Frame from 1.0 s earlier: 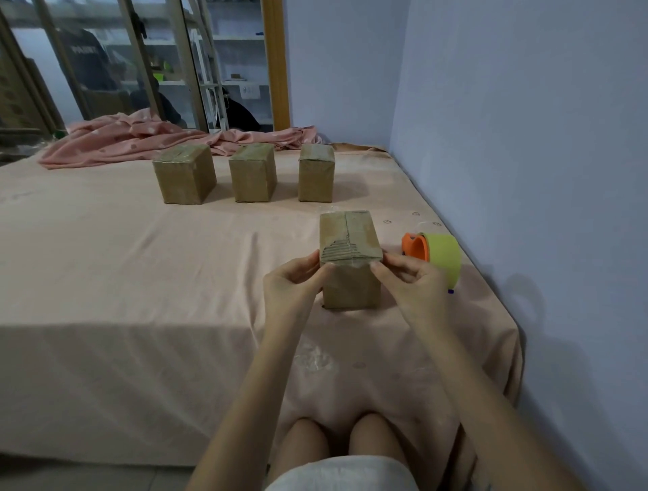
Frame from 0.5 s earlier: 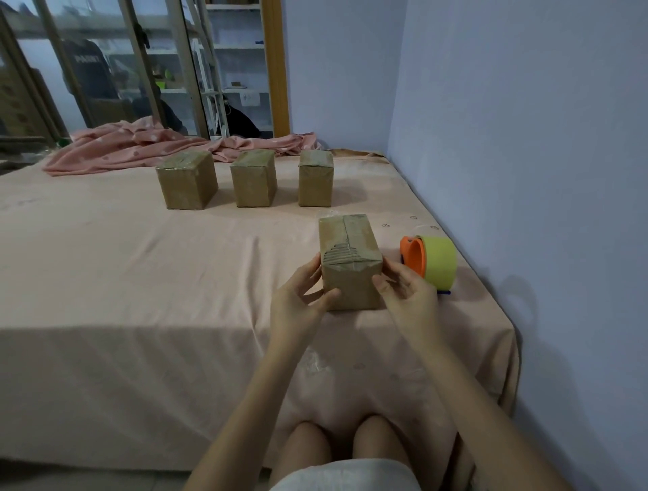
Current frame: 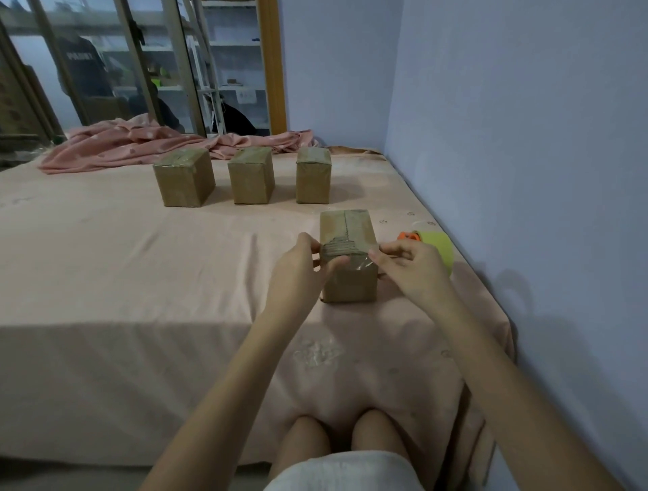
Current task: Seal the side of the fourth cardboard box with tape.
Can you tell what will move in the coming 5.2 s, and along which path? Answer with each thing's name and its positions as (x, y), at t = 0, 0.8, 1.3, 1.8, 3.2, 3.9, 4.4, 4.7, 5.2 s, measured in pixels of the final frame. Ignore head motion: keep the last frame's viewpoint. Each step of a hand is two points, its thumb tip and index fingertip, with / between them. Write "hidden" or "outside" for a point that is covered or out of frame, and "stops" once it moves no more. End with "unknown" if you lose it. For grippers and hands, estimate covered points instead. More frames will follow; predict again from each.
small cardboard box: (348, 256) (348, 257) (347, 257) (351, 237) (377, 186) (379, 176) stops
left hand: (346, 254)/(320, 250) (326, 258)/(326, 242) (336, 261)/(309, 231) (384, 264)/(330, 248) (403, 190)/(365, 180) (386, 161)/(370, 157) (373, 214)/(372, 219) (367, 229)/(363, 233) (372, 248)/(370, 250)
right hand: (369, 251)/(375, 250) (380, 253)/(376, 250) (386, 246)/(373, 255) (416, 236)/(412, 223) (410, 200)/(412, 206) (434, 161)/(438, 161) (429, 220)/(445, 249) (427, 228)/(433, 245) (404, 224)/(420, 243)

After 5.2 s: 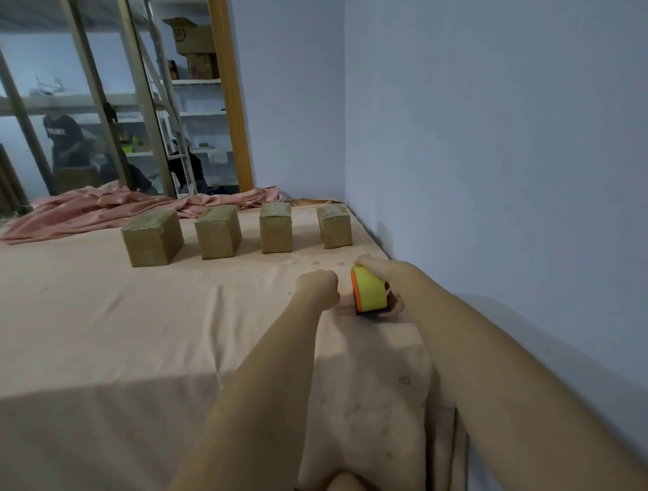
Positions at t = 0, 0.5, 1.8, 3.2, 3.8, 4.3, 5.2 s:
orange tape dispenser with yellow roll: (370, 290) (303, 252) (122, 315) outside outside (30, 271) (90, 254)
left hand: (327, 288)/(326, 290) (267, 263)/(265, 263) (63, 349)/(82, 357) outside outside outside (57, 263)/(67, 268)
right hand: (349, 264)/(366, 280) (292, 226)/(303, 243) (106, 283)/(131, 299) outside outside (14, 251)/(26, 262) (81, 236)/(81, 250)

